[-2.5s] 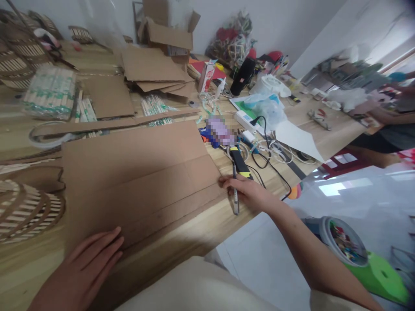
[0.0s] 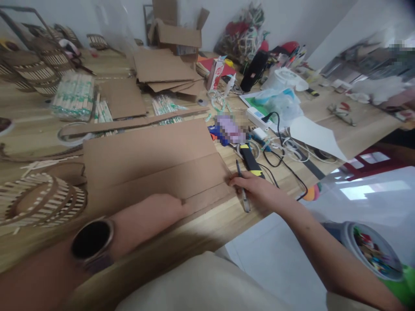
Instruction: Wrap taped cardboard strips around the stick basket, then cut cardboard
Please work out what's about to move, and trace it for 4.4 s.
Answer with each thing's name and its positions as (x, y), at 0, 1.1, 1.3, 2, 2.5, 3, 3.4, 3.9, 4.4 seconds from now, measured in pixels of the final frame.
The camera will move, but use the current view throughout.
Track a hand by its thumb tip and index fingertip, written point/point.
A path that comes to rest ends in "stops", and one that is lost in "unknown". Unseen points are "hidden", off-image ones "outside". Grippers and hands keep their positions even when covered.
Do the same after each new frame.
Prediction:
black pen: (243, 186) (264, 208) (251, 219) (235, 218) (277, 193) (242, 220) (228, 220) (300, 201) (252, 209)
short cardboard strip: (198, 202) (192, 209) stops
left hand: (171, 211)/(184, 218) (196, 200)/(206, 206) (188, 203)/(199, 205) (195, 203)/(204, 205) (200, 197)/(207, 204) (192, 201)/(199, 204) (198, 203)/(205, 205) (199, 197)/(207, 203) unknown
right hand: (243, 191)/(230, 190) (246, 203)/(236, 209) (223, 214)/(222, 218) (210, 213)/(208, 217) (250, 190)/(249, 192) (216, 214)/(214, 217) (204, 215)/(202, 219) (266, 186)/(263, 187) (235, 192)/(230, 189)

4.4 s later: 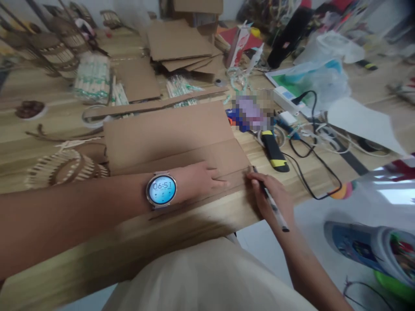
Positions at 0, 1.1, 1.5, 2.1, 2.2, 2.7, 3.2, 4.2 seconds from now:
black pen: (270, 200) (249, 190) (251, 191) (250, 192) (251, 192) (251, 193) (238, 225) (181, 228)
right hand: (252, 181)/(245, 177) (234, 185)/(234, 173) (235, 185)/(237, 174) (234, 185)/(237, 175) (235, 185)/(237, 175) (235, 185)/(237, 175) (209, 215)/(196, 210) (157, 225)/(150, 227)

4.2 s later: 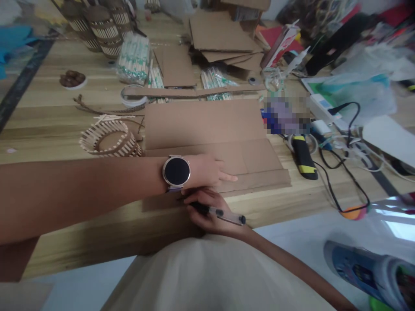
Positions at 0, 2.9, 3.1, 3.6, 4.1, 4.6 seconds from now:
black pen: (215, 213) hidden (257, 182) (238, 193) (237, 197) (237, 198)
short cardboard strip: (230, 184) hidden (217, 181) (201, 186) stops

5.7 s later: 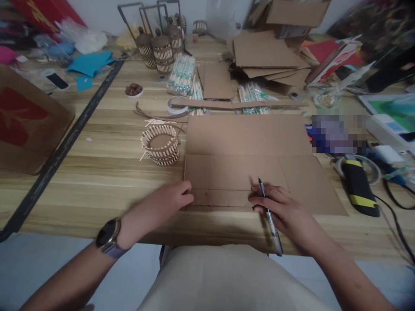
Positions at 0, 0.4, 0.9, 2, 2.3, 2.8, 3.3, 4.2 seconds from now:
black pen: (270, 216) (250, 218) (227, 221) (221, 227) (256, 226) (221, 223) (219, 224) (263, 215)
left hand: (177, 198)/(191, 204) (188, 193)/(215, 200) (190, 196)/(208, 202) (190, 194)/(210, 202) (188, 198)/(214, 200) (191, 195)/(213, 202) (191, 196)/(214, 201) (188, 198)/(214, 199)

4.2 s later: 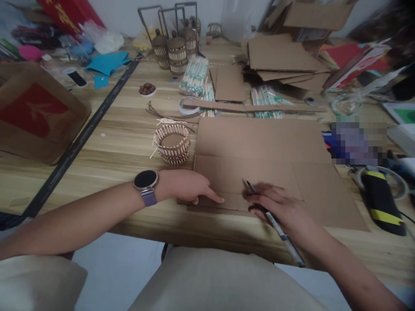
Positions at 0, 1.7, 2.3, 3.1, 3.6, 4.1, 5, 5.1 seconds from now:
black pen: (274, 222) (267, 139) stops
short cardboard strip: (246, 203) (262, 146) stops
yellow and black utility knife: (383, 202) (383, 202) (383, 202) (329, 192) (289, 196) (293, 194) (287, 196) (287, 195)
left hand: (196, 199)/(222, 202) (214, 204)/(224, 199) (217, 206)/(224, 198) (218, 198)/(223, 192) (221, 202)/(226, 194) (219, 200)/(226, 194) (216, 205)/(223, 198) (217, 205)/(223, 198)
right hand: (253, 206)/(245, 201) (398, 198)/(368, 179) unknown

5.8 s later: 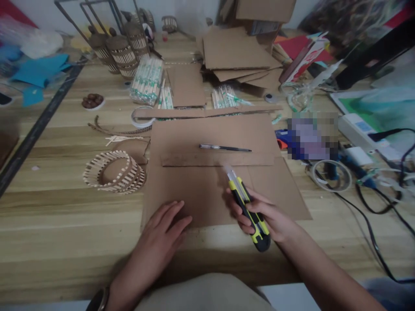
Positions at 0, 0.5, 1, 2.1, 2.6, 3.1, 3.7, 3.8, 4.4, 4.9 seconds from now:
large cardboard sheet: (219, 168) (216, 163) (215, 162) (212, 160) stops
yellow and black utility knife: (248, 209) (246, 219) (247, 199) (231, 206) (226, 206) (227, 206) (228, 207) (229, 206) (233, 207) (236, 207)
left hand: (179, 227)/(189, 218) (173, 212)/(183, 205) (191, 190)/(194, 180) unknown
right hand: (246, 207)/(231, 192) (244, 222)/(226, 196) (246, 209)/(248, 211) (235, 210)/(235, 208) (244, 207)/(232, 205) unknown

